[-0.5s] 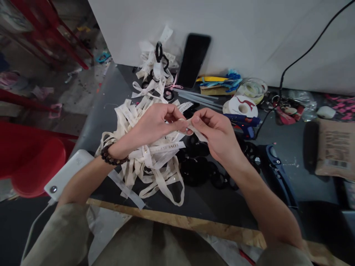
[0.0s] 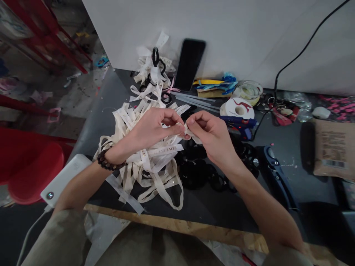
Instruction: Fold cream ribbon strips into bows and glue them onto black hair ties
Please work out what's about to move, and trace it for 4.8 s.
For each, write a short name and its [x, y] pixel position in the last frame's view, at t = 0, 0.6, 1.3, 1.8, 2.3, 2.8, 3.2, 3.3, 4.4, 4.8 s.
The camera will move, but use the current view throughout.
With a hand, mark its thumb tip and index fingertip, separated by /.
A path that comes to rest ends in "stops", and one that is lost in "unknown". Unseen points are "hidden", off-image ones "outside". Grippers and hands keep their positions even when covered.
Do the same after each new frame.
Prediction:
cream ribbon strip: [189, 132] [182, 127] [185, 134] [184, 133] [183, 131] [181, 128] [180, 129] [180, 128] [187, 119] [189, 114]
left hand: [186, 127]/[182, 133] [184, 123]/[179, 128] [180, 124]/[177, 128] [184, 125]/[172, 128] [182, 125]/[172, 127] [182, 119]/[177, 122] [184, 120]/[176, 124] [186, 120]/[176, 124] [175, 113]/[172, 119] [173, 108]/[169, 115]
right hand: [179, 118]/[187, 127] [176, 126]/[179, 129] [176, 127]/[179, 137] [177, 126]/[182, 128] [176, 130]/[173, 123] [180, 124]/[175, 131] [183, 122]/[176, 126] [184, 122]/[178, 127] [192, 107]/[196, 118] [204, 104]/[203, 116]

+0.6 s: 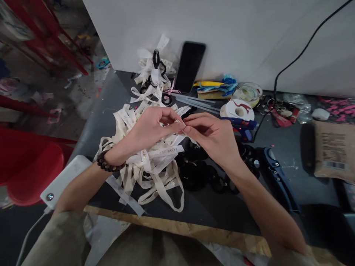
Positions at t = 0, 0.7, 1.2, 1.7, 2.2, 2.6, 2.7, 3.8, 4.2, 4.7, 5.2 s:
cream ribbon strip: [183, 128] [185, 135] [185, 134] [183, 133] [182, 129] [181, 130] [181, 130] [188, 121] [189, 115] [181, 116] [179, 117]
left hand: [185, 124]/[180, 130] [181, 125]/[178, 129] [185, 126]/[173, 130] [182, 126]/[173, 128] [183, 120]/[178, 123] [185, 122]/[177, 125] [186, 121]/[177, 125] [175, 115]/[173, 120] [174, 109]/[169, 117] [187, 118]/[174, 106] [182, 117]/[170, 100]
right hand: [176, 127]/[179, 131] [177, 129]/[179, 139] [178, 127]/[183, 129] [176, 131]/[173, 125] [181, 125]/[176, 132] [184, 123]/[177, 127] [185, 123]/[178, 128] [193, 109]/[197, 119] [205, 106]/[204, 118] [188, 114]/[192, 114] [175, 127]/[183, 113]

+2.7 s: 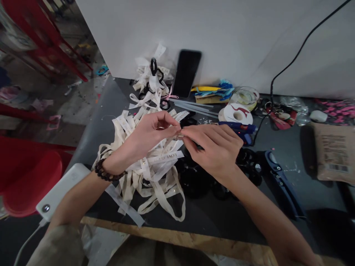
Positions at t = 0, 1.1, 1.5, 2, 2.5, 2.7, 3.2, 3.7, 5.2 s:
cream ribbon strip: [180, 136] [186, 127] [188, 121] [179, 122] [178, 123] [177, 122] [177, 124] [180, 133] [184, 135]
left hand: [185, 128]/[176, 131] [174, 121]/[171, 126] [172, 116]/[168, 123] [186, 124]/[172, 112] [180, 123]/[169, 106] [177, 119]/[167, 104] [188, 123]/[175, 112] [183, 136]/[177, 123] [192, 133]/[183, 125]
right hand: [183, 129]/[177, 134] [191, 116]/[195, 125] [203, 112]/[202, 123] [186, 121]/[190, 120] [173, 133]/[181, 119] [173, 136]/[181, 121] [176, 125]/[182, 132] [182, 127]/[183, 128] [184, 129]/[187, 133]

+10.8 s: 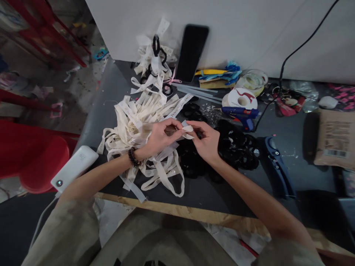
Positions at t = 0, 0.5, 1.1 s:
right hand: [183, 127]/[181, 124] [180, 129]/[184, 132] [179, 129]/[184, 133]

